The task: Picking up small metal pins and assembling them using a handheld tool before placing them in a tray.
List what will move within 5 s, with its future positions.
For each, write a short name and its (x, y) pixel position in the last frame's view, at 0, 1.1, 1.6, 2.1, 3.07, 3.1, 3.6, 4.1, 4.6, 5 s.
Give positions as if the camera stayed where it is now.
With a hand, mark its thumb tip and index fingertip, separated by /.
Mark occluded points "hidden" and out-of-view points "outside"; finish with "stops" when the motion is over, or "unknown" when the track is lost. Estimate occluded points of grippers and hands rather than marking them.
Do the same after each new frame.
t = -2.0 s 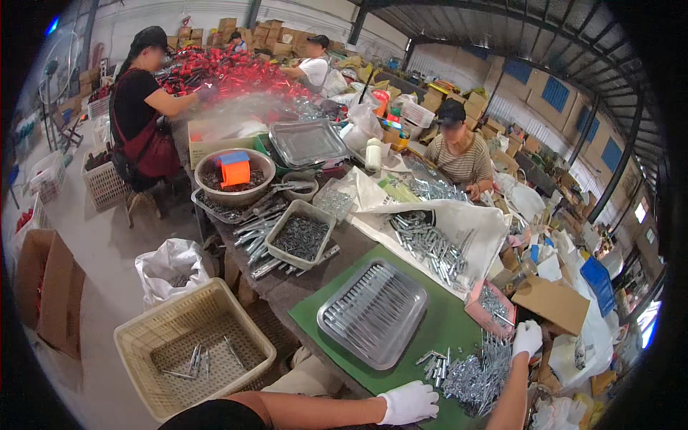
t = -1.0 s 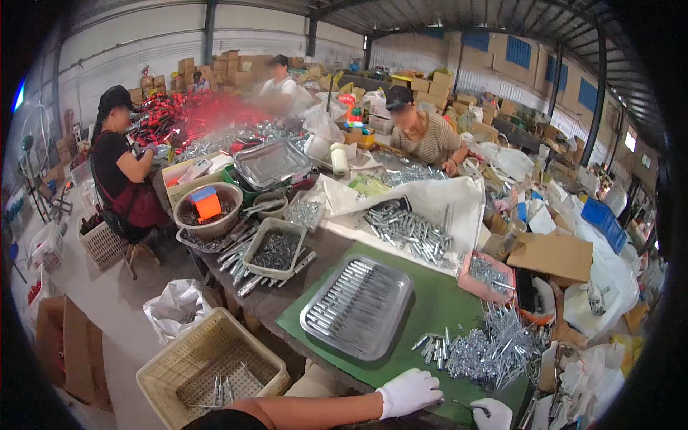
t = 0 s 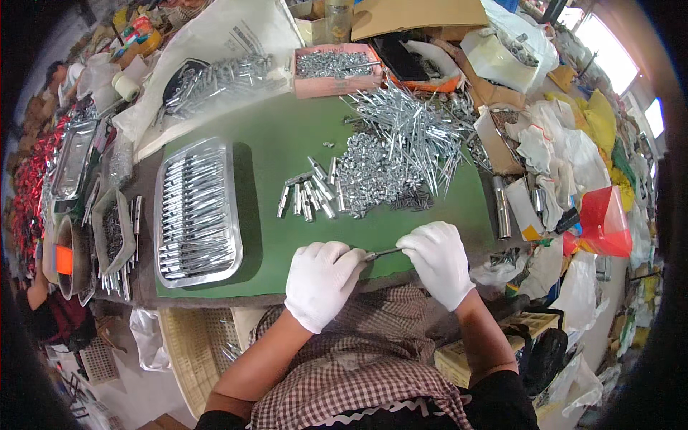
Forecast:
thick cylindrical steel tool: (501, 206) (501, 206) (501, 206) (501, 206) (501, 206) (501, 206) (501, 206) (501, 206) (459, 228) (405, 252)
thin steel pin: (387, 252) (394, 246) (397, 245) (397, 245) (378, 254) (375, 253) (384, 250) (392, 247) (399, 244) (375, 246)
left hand: (357, 267)/(362, 258) (358, 265)/(363, 256) (359, 266)/(364, 257) (359, 266)/(360, 256) (360, 264)/(360, 256) (360, 264)/(360, 255) (360, 265)/(362, 255) (364, 260)/(360, 256) (373, 257)/(368, 253) (358, 259)/(355, 253)
right hand: (409, 250)/(405, 247) (421, 201)/(423, 196) (418, 201)/(420, 199) (411, 195)/(413, 191) (385, 250)/(385, 244) (379, 256)/(381, 252) (376, 260)/(379, 257) (380, 253)/(384, 257) (495, 203)/(506, 183) (403, 273)/(414, 226)

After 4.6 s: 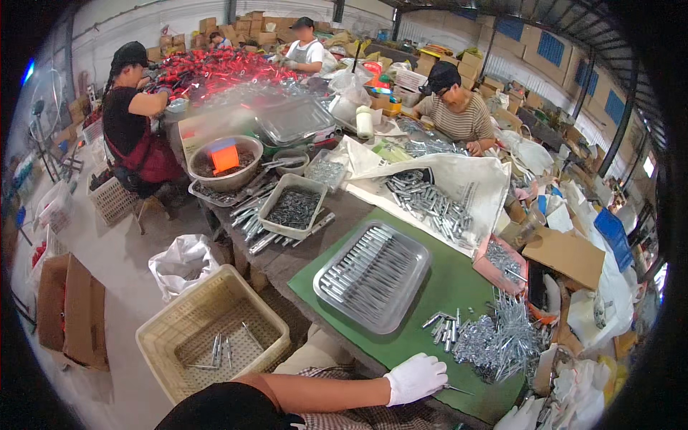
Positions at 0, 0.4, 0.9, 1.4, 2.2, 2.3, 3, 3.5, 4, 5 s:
thick cylindrical steel tool: (491, 404) (461, 395) (487, 403) (524, 402) stops
thin steel pin: (458, 390) (447, 381) (459, 390) (448, 392) hidden hidden hidden hidden hidden hidden
left hand: (437, 387)/(436, 383) (431, 381)/(433, 377) (435, 389)/(440, 381) (428, 384)/(434, 378) (348, 266)/(350, 265) (383, 284)/(385, 280) (432, 387)/(441, 383) (434, 388)/(439, 384) stops
right hand: (514, 408)/(531, 398) (444, 408)/(476, 385) (467, 410)/(500, 397) (497, 362)/(500, 359) (517, 377)/(518, 374) (494, 388)/(496, 385) (457, 400)/(459, 394) (453, 397)/(456, 394) (474, 377)/(476, 377) (462, 393)/(468, 384)

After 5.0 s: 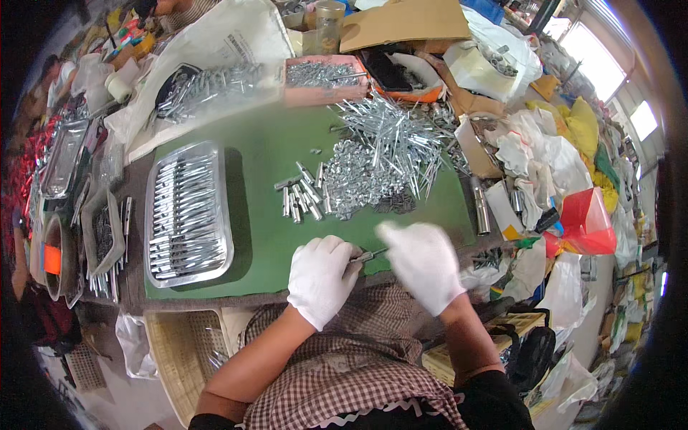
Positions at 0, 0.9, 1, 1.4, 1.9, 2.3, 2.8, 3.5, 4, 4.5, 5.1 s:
thick cylindrical steel tool: (480, 205) (427, 241) (464, 218) (489, 210) stops
thin steel pin: (381, 252) (394, 249) (397, 248) (381, 253) hidden hidden hidden hidden hidden hidden hidden
thin steel pin: hidden hidden hidden hidden hidden hidden (378, 246) (379, 253) (382, 249) (394, 247) (372, 250)
left hand: (354, 266)/(351, 255) (360, 266)/(359, 258) (362, 265)/(363, 255) (339, 257)/(339, 252) (170, 229)/(168, 225) (253, 206)/(251, 195) (322, 216)/(326, 206) (349, 263)/(350, 256) (349, 264)/(351, 257) (364, 261)/(358, 255) (362, 263)/(357, 250)
right hand: (395, 245)/(393, 230) (420, 265)/(436, 226) (456, 233)/(474, 202) (436, 186)/(443, 179) (450, 180)/(453, 174) (464, 200)/(468, 185) (401, 249)/(388, 242) (396, 253)/(391, 249) (404, 238)/(403, 235) (426, 216)/(429, 216) (377, 252)/(377, 247)

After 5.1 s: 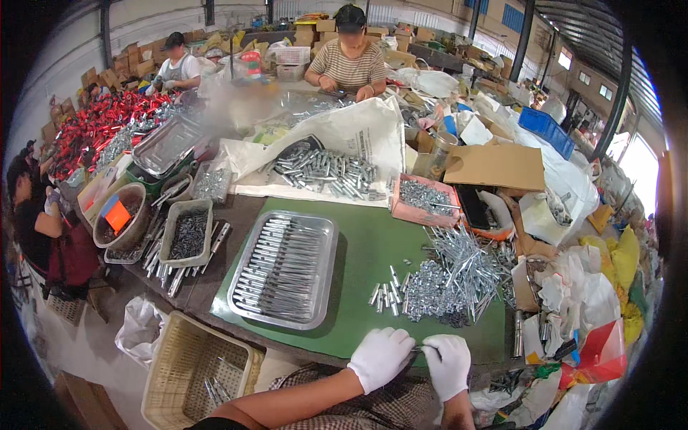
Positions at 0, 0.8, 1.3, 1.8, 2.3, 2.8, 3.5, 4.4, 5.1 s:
thick cylindrical steel tool: (518, 334) (518, 334) (518, 334) (518, 334) (518, 334) (518, 334) (518, 334) (470, 340) (455, 350)
thin steel pin: (420, 348) hidden hidden hidden hidden (427, 345) (417, 341) (435, 341) (432, 339)
left hand: (408, 356)/(408, 345) (398, 357)/(402, 349) (389, 354)/(388, 344) (411, 351)/(408, 343) (411, 355)/(409, 350) (408, 353)/(413, 337) (403, 347)/(409, 336) (403, 344)/(409, 335) (408, 346)/(412, 336)
right hand: (424, 350)/(426, 347) (413, 352)/(417, 349) (406, 349)/(409, 346) (422, 347)/(419, 339) (425, 351)/(427, 352) (436, 350)/(438, 346) (420, 343)/(421, 341) (460, 358)/(478, 327) (440, 367)/(464, 339)

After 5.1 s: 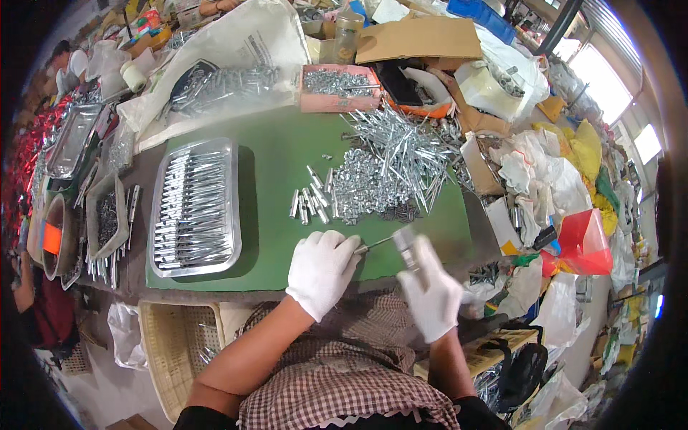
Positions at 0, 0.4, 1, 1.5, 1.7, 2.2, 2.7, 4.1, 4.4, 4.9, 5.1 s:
thick cylindrical steel tool: (410, 254) (443, 239) (482, 220) stops
thin steel pin: hidden hidden hidden hidden hidden hidden hidden hidden (340, 273) (382, 250) (384, 255)
left hand: (354, 257)/(355, 245) (358, 264)/(357, 256) (172, 217)/(176, 215) (167, 202)/(172, 200) (167, 216)/(171, 214) (175, 213)/(177, 211) (171, 216)/(180, 210) (195, 205)/(205, 198) (305, 176)/(313, 173) (350, 268)/(348, 260) (356, 265)/(355, 257)
right hand: (400, 274)/(419, 237) (440, 209)/(446, 196) (434, 177)/(441, 175) (421, 258)/(421, 252) (393, 257)/(391, 254) (208, 219)/(209, 216) (208, 224)/(214, 214) (248, 266)/(242, 245) (355, 283)/(341, 271) (401, 254)/(396, 250) (403, 258)/(398, 253)

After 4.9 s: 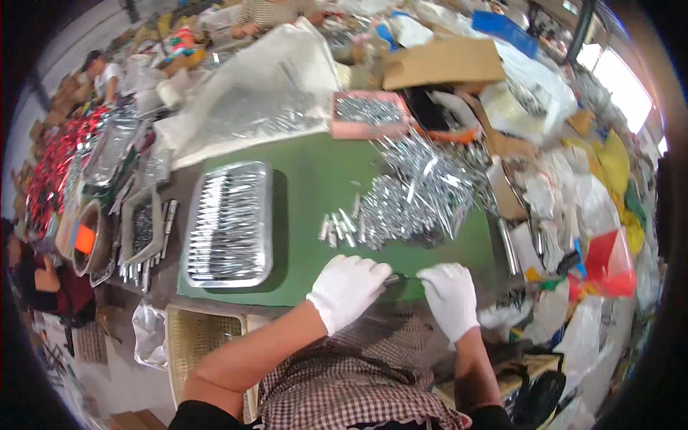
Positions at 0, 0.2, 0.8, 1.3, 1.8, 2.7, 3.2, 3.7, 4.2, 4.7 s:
thick cylindrical steel tool: (509, 246) (509, 246) (509, 246) (509, 246) (509, 246) (509, 246) (509, 246) (424, 289) (445, 283) (501, 249)
thin steel pin: (410, 277) (412, 283) (407, 287) (408, 285) (414, 284) (396, 286) (417, 280) (403, 285) (417, 279) (411, 291)
right hand: (427, 283)/(423, 278) (429, 286)/(424, 281) (421, 290)/(418, 285) (422, 281)/(420, 278) (437, 241)/(440, 240) (401, 288)/(402, 283) (446, 277)/(448, 266) (427, 312)/(432, 277) (436, 303)/(460, 267) (443, 227)/(449, 223)

